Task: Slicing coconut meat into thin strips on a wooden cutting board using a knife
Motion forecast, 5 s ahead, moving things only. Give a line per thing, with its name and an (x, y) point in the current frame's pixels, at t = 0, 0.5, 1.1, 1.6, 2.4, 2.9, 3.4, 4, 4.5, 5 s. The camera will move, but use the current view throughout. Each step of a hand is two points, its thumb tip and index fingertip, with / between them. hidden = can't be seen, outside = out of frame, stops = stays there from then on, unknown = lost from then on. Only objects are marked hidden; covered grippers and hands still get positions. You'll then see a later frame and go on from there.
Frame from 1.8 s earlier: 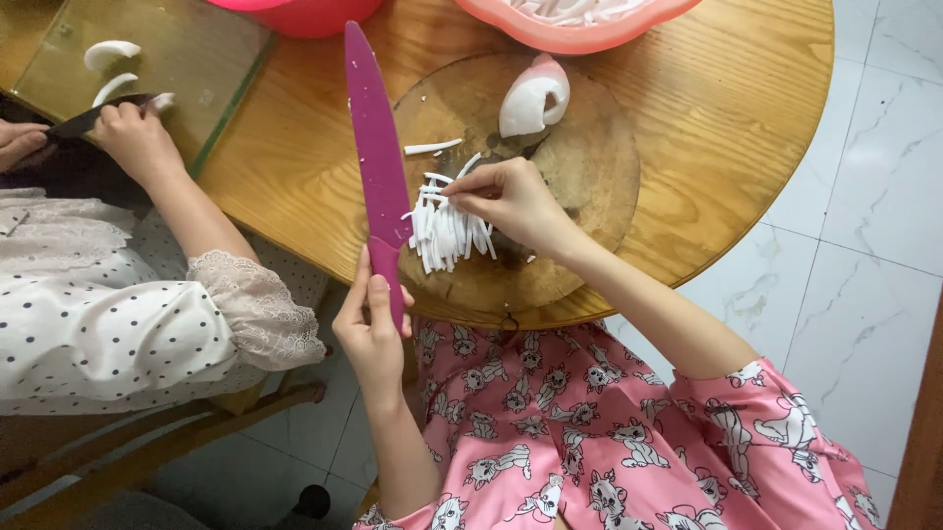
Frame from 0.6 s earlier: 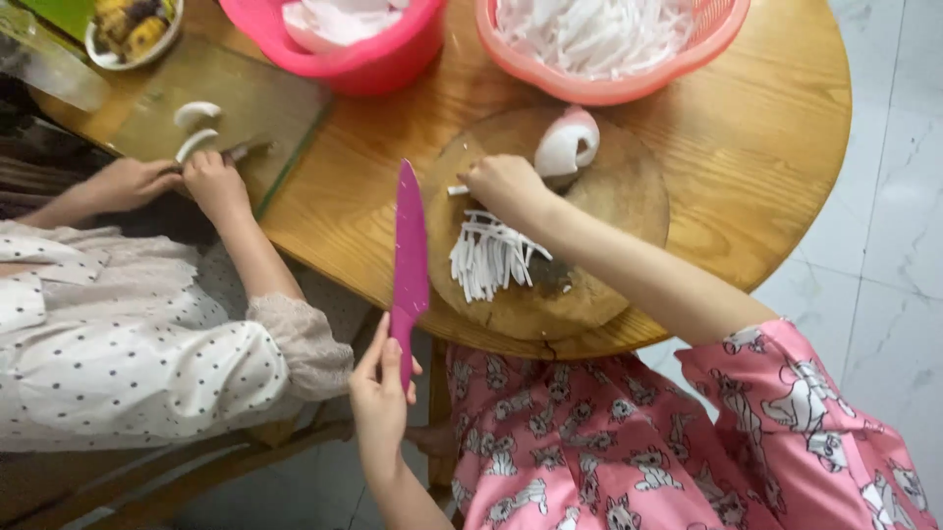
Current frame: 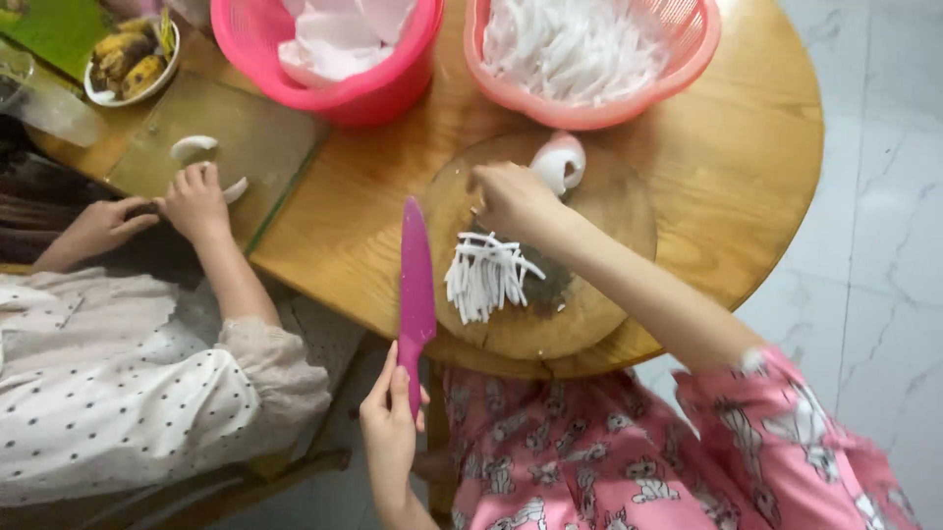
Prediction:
purple kitchen knife: (415, 302) (465, 300) (480, 303) (477, 188) (560, 73) (566, 82) (438, 191) (428, 228) (441, 218) (450, 247)
curled piece of coconut meat: (560, 162) (560, 162) (560, 162) (560, 162) (560, 162) (560, 162) (560, 162) (515, 167) (508, 181) (540, 153)
large bunch of coconut strips: (486, 275) (484, 275) (483, 266) (491, 142) (584, 47) hidden hidden hidden hidden hidden
left hand: (400, 370)/(393, 343) (449, 370)/(440, 340) (455, 362)/(452, 333) (443, 233)/(451, 207) (537, 137)/(544, 101) (542, 149)/(542, 117) (400, 236)/(402, 218) (390, 260)/(399, 246) (401, 225)/(414, 215) (390, 276)/(394, 251)
right hand: (483, 208)/(472, 192) (549, 280)/(528, 246) (574, 260)/(544, 234) (706, 209)/(679, 199) (706, 203)/(676, 211) (699, 204)/(673, 213) (654, 187)/(629, 182) (505, 194)/(514, 138) (523, 201)/(486, 205) (543, 183)/(533, 141)

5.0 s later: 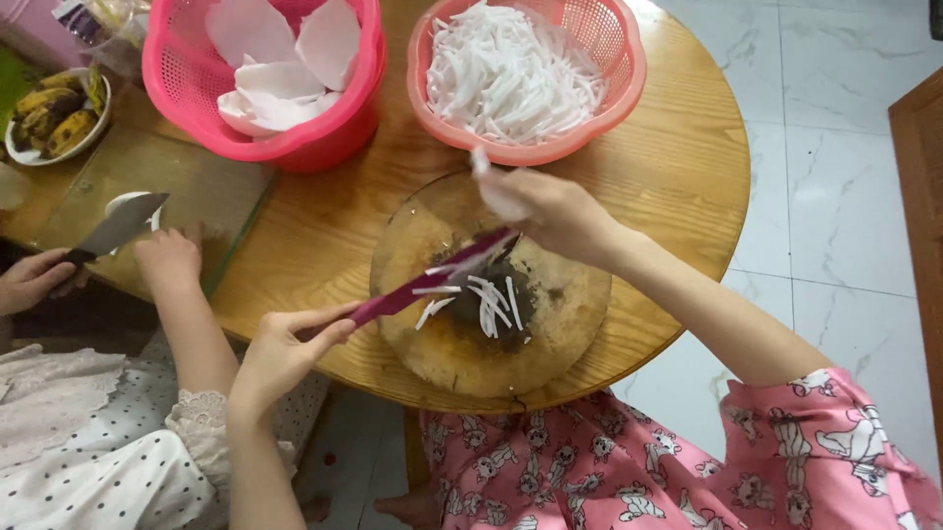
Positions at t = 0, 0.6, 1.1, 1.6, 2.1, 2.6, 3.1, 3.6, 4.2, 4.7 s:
purple kitchen knife: (415, 289) (414, 243) (395, 294) (388, 297) (407, 316) (407, 318) (471, 339) (409, 289) (503, 109) (478, 114)
curled piece of coconut meat: (497, 188) (587, 205) (524, 208) (515, 202) stops
small bunch of coconut strips: (494, 305) (494, 305) (494, 305) (494, 305) (494, 305) (494, 305) (478, 299) (431, 236) (519, 67) hidden
left hand: (356, 325)/(358, 298) (367, 252)/(377, 242) (327, 302)/(341, 289) (333, 330)/(345, 318) (358, 372)/(364, 355) (364, 375)/(369, 357) (431, 401)/(438, 378) (355, 361)/(361, 334) (479, 174)/(474, 145) (445, 172)/(440, 148)
right hand: (502, 218)/(488, 179) (581, 217)/(588, 160) (516, 224)/(508, 175) (526, 209)/(543, 171) (515, 286)/(518, 282) (521, 334)/(523, 282) (532, 329)/(481, 292) (600, 270)/(585, 253) (631, 269)/(607, 260) (554, 234)/(537, 192)

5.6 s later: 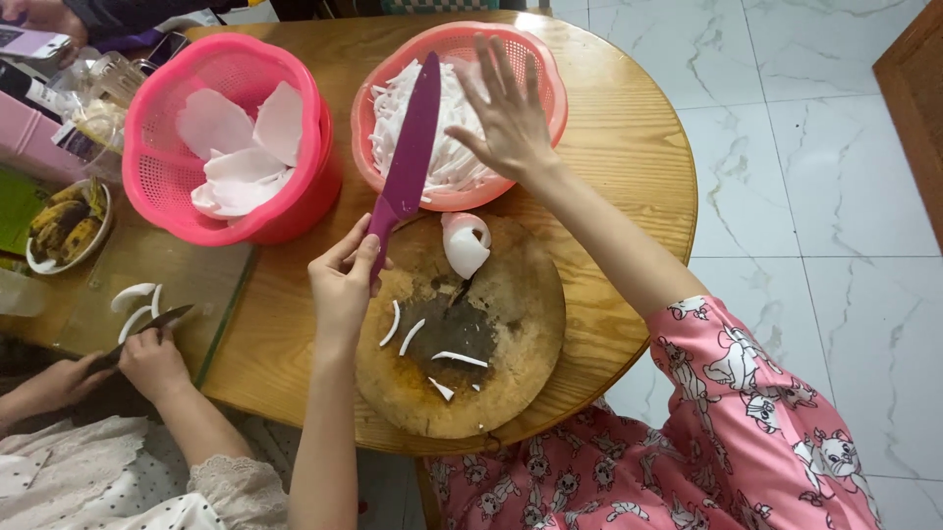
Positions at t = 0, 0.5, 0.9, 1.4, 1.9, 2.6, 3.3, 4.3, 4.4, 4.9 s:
purple kitchen knife: (407, 169) (357, 230) (348, 371) (419, 413) (408, 404) (425, 181) (420, 195) (343, 306) (344, 320) (361, 354)
few leftover coconut strips: (432, 350) (432, 350) (430, 361) (437, 382) (441, 347) hidden hidden hidden hidden hidden
left hand: (377, 237)/(370, 214) (337, 310)/(325, 285) (304, 435)/(306, 413) (360, 469)/(368, 441) (344, 465)/(362, 433) (413, 249)/(407, 226) (414, 274)/(411, 251) (312, 386)/(299, 373) (307, 404)/(296, 390) (322, 438)/(314, 417)
right hand: (440, 134)/(452, 60) (509, 138)/(478, 82) (471, 401)/(464, 355) (461, 369)/(452, 370) (518, 280)/(494, 277) (576, 232)/(545, 221) (568, 236)/(538, 238) (443, 175)/(435, 183) (461, 151)/(449, 147) (439, 261)/(459, 216)

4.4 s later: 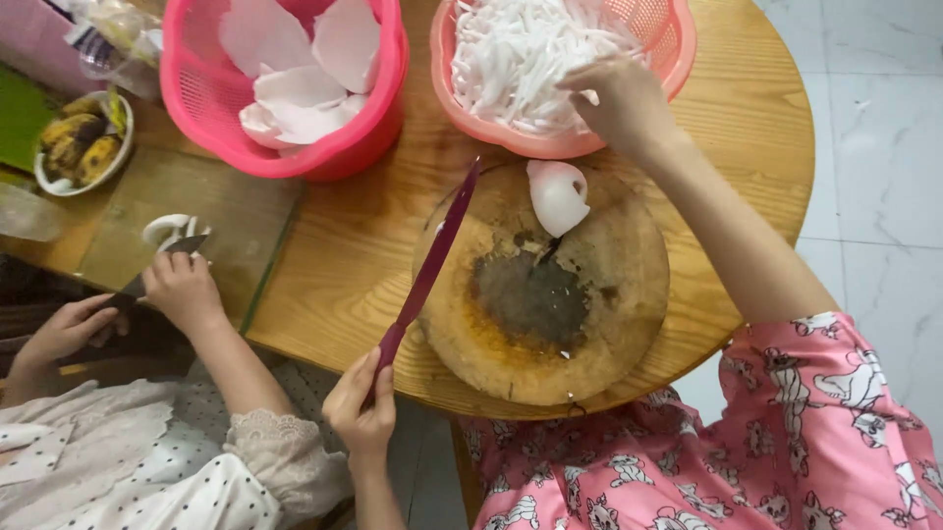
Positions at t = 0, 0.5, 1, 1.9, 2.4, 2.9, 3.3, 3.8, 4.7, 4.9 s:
purple kitchen knife: (427, 277) (438, 315) (440, 319) (461, 323) (448, 322) (442, 325) (442, 332) (441, 344) (438, 342) (409, 342)
curled piece of coconut meat: (557, 196) (548, 193) (520, 195) (560, 297) (522, 312) (532, 296) (513, 303) (524, 333) (511, 303) (502, 366)
left hand: (386, 365)/(377, 350) (400, 402)/(389, 379) (413, 413)/(397, 391) (442, 430)/(428, 397) (439, 424)/(422, 393) (436, 420)/(416, 390) (447, 429)/(426, 391) (454, 422)/(424, 389) (456, 438)/(427, 398) (438, 442)/(406, 405)
right hand: (572, 93)/(557, 86) (531, 220)/(559, 170) (516, 218)/(507, 172) (561, 332)/(561, 279) (521, 343)/(504, 286) (533, 330)/(513, 295) (524, 330)/(489, 287) (509, 344)/(509, 340) (499, 327)/(467, 308) (504, 376)/(459, 363)

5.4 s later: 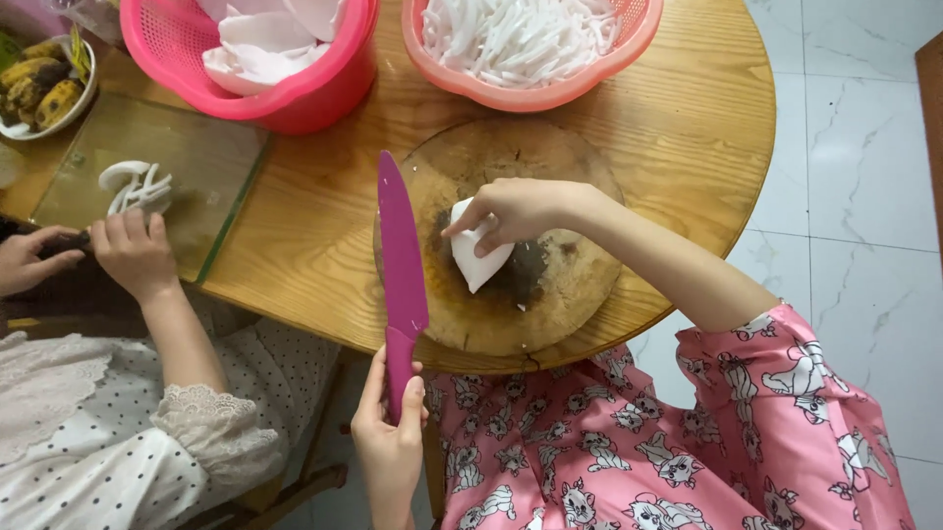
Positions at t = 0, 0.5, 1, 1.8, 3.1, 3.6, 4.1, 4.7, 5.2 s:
purple kitchen knife: (404, 283) (379, 282) (417, 282) (434, 242) (426, 295) (452, 281) (456, 273) stops
curled piece of coconut meat: (480, 244) (468, 283) (475, 226) (482, 257) (485, 241) stops
left hand: (416, 380)/(391, 343) (400, 379)/(376, 344) (431, 377)/(397, 337) (464, 344)/(445, 303) (435, 385)/(412, 346) (460, 374)/(437, 329) (466, 372)/(443, 328) (478, 368)/(455, 322) (482, 346)/(456, 312)
right hand: (482, 254)/(446, 242) (474, 291)/(430, 276) (474, 238)/(436, 221) (481, 266)/(451, 246) (473, 268)/(463, 226) stops

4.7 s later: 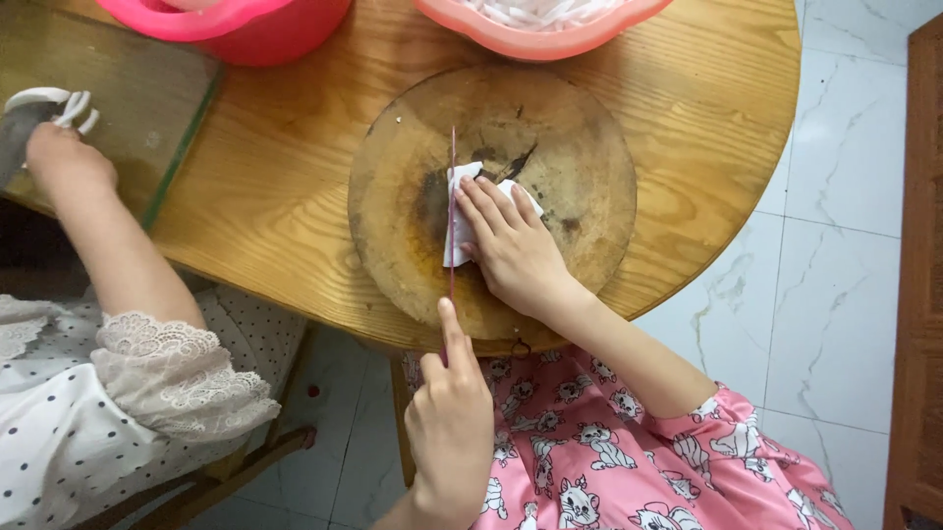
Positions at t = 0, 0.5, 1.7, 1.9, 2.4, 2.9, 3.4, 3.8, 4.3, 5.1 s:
purple kitchen knife: (451, 247) (450, 245) (452, 263) (443, 257) (425, 236) (448, 243) (442, 239) (449, 235) (459, 242) (455, 242)
long curved coconut strip: hidden hidden (448, 238) (440, 241) (418, 249) (425, 233) stops
left hand: (466, 355)/(443, 304) (472, 332)/(443, 292) (478, 368)/(449, 323) (448, 351)/(420, 309) (426, 343)/(407, 296) (446, 340)/(427, 294) (449, 338)/(426, 295) (462, 337)/(432, 292) (484, 339)/(455, 302) (481, 322)/(452, 282)

